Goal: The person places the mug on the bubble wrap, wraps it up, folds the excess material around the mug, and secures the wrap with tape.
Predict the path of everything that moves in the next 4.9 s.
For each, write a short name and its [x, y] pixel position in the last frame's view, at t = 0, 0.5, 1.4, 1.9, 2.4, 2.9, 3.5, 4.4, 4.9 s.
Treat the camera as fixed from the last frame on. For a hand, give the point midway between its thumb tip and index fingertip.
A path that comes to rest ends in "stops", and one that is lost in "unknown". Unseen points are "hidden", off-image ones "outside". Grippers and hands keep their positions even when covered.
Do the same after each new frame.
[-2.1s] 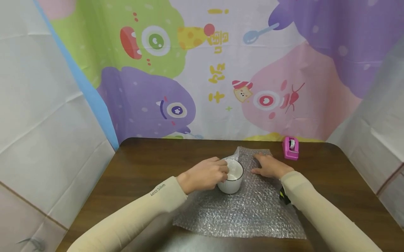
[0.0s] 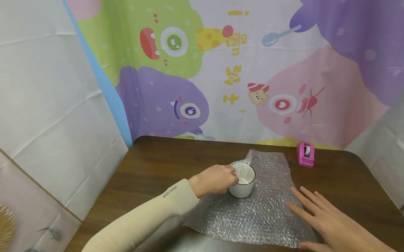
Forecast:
clear bubble wrap sheet: [254, 205] [253, 205] [253, 205] [254, 205] [253, 204] [253, 202] [253, 201] [251, 200] [249, 199]
right hand: [284, 218] [289, 240] [293, 240] [292, 235] [290, 223] [299, 217] [302, 209] [297, 197] [290, 189]

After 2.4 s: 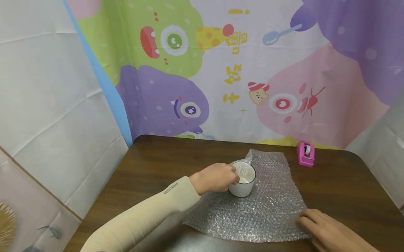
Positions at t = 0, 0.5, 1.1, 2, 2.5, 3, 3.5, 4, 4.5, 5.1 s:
clear bubble wrap sheet: [253, 203] [253, 202] [253, 201] [251, 199] [248, 198] [246, 198] [243, 196] [241, 194] [238, 193] [236, 192]
right hand: [290, 222] [299, 216] [302, 209] [296, 197] [290, 188] [281, 178] [272, 176] [264, 179] [258, 178] [250, 179]

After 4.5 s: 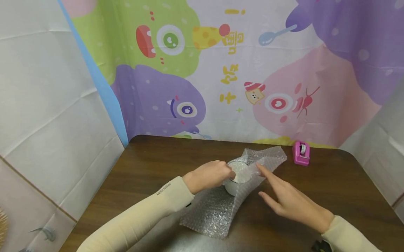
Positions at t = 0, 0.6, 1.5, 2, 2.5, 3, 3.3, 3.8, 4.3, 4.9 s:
left hand: [226, 175] [227, 174] [223, 176] [217, 177] [215, 177] [219, 179] stops
right hand: [254, 177] [247, 178] [241, 187] [240, 183] [238, 181] [237, 181] [236, 179] [236, 178] [236, 177] [240, 179]

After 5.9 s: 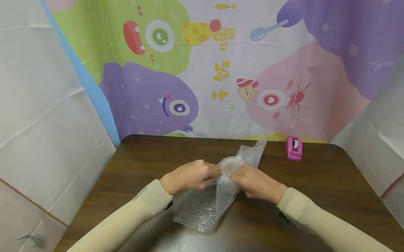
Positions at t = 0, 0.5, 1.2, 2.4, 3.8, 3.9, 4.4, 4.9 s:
left hand: [212, 177] [215, 177] [213, 177] [193, 223] [195, 206] [197, 205] [205, 196] [211, 187]

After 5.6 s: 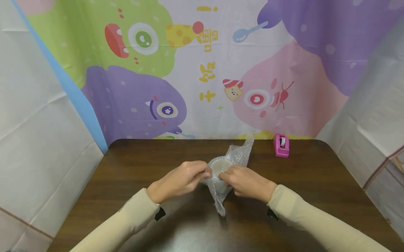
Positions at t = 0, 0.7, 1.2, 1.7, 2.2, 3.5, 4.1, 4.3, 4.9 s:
left hand: [208, 173] [212, 165] [215, 162] [216, 159] [214, 163] [209, 179] [209, 179] [212, 178] [215, 176]
right hand: [227, 179] [226, 178] [228, 179] [228, 179] [228, 179] [228, 167] [226, 168] stops

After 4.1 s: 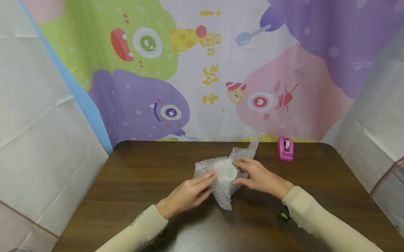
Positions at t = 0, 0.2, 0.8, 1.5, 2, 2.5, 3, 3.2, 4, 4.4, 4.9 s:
right hand: [228, 170] [229, 170] [228, 172] [228, 170] [229, 169] [229, 169] [230, 164] [232, 162] [233, 151] [239, 145] [243, 137]

